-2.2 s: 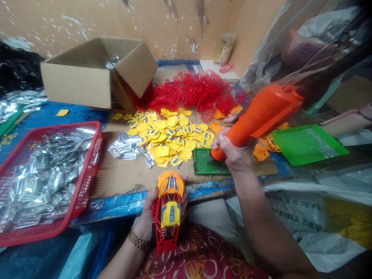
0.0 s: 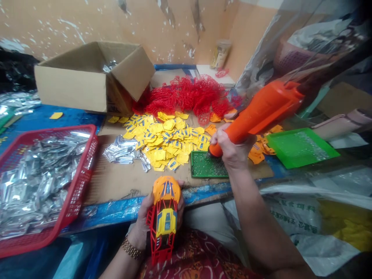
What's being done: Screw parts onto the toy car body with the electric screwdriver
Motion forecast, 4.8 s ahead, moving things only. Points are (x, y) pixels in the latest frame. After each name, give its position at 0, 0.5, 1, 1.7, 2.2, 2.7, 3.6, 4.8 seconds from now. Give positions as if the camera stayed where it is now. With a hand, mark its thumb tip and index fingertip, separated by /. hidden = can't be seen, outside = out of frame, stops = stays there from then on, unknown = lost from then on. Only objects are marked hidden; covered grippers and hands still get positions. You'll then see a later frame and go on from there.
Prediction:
orange, yellow and red toy car: (165, 217) (165, 217) (165, 217) (165, 218) (166, 217) (165, 215) (169, 222) (173, 211)
orange electric screwdriver: (257, 115) (250, 116) (248, 116) (247, 117) (253, 115) (260, 155) (253, 163) (294, 116)
left hand: (153, 195)/(182, 185) (154, 193)/(182, 182) (156, 194)/(182, 183) (156, 194)/(182, 183) (155, 193)/(181, 183) (149, 194)/(180, 185) (153, 198)/(181, 196) (159, 190)/(185, 182)
right hand: (216, 130)/(225, 124) (212, 130)/(222, 120) (212, 130)/(220, 123) (211, 132)/(223, 127) (213, 130)/(221, 124) (229, 152)/(243, 159) (203, 173)/(210, 166) (237, 127)/(240, 138)

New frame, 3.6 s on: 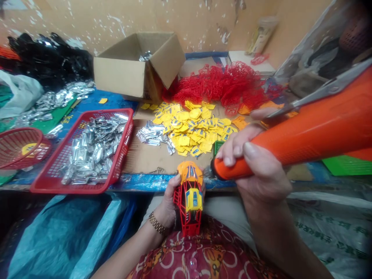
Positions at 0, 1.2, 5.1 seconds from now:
orange, yellow and red toy car: (191, 197) (196, 188) hidden
orange electric screwdriver: (305, 133) (370, 92) (261, 108)
left hand: (179, 174)/(202, 178) (185, 167)/(208, 166) unknown
right hand: (241, 145)/(249, 139) (282, 108)/(282, 121) (223, 120)/(236, 111)

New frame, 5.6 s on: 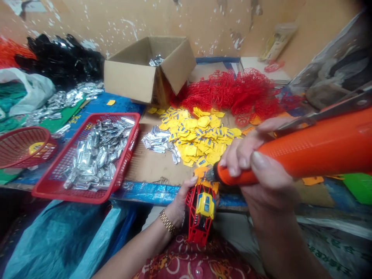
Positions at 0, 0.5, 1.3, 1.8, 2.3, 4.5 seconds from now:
orange, yellow and red toy car: hidden (201, 206) (200, 216) (202, 220) (191, 229) (206, 239)
orange electric screwdriver: (308, 149) (350, 165) hidden hidden hidden hidden
right hand: (247, 152)/(264, 132) (309, 163)/(327, 182) (332, 192)/(341, 201) unknown

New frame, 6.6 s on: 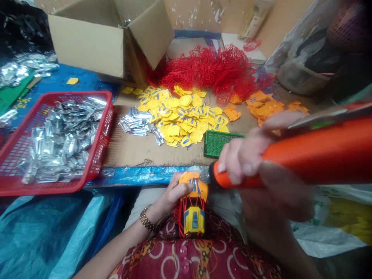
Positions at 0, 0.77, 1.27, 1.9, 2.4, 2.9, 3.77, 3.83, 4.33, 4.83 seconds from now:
orange, yellow and red toy car: (193, 208) (191, 205) (197, 206) (205, 199) (187, 200) (195, 207) (181, 187) (178, 186) (180, 180) (178, 179)
orange electric screwdriver: (305, 157) (332, 140) (345, 141) (326, 139) (317, 129) (329, 117) (298, 116) (297, 117) (287, 115) (318, 111)
left hand: (193, 186)/(199, 188) (182, 187)/(199, 170) (209, 204)/(197, 182) (216, 207)/(206, 189) (177, 181)/(197, 166) (192, 216)/(205, 188) (166, 179)/(192, 180) (167, 176)/(190, 178) (168, 174)/(190, 175) (168, 176)/(189, 174)
right hand: (258, 161)/(286, 138) (270, 152)/(299, 140) (276, 156)/(281, 160) (263, 152)/(272, 153) (252, 143)/(258, 145) (250, 145)/(261, 131) (240, 134)/(251, 120) (239, 134)/(251, 121) (239, 128)/(249, 123) unknown

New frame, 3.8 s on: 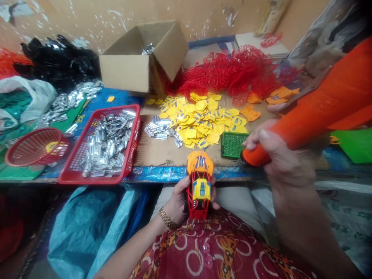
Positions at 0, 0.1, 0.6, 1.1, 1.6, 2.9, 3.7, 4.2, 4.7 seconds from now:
orange, yellow and red toy car: (200, 184) (198, 183) (199, 178) (197, 177) (199, 165) (199, 161) stops
orange electric screwdriver: (317, 112) (315, 113) (306, 112) (343, 106) outside (336, 78) (334, 78) (337, 79) (339, 77)
left hand: (187, 176)/(210, 178) (187, 174)/(209, 176) (188, 172)/(209, 174) (188, 173)/(208, 172) (195, 157)/(209, 159) stops

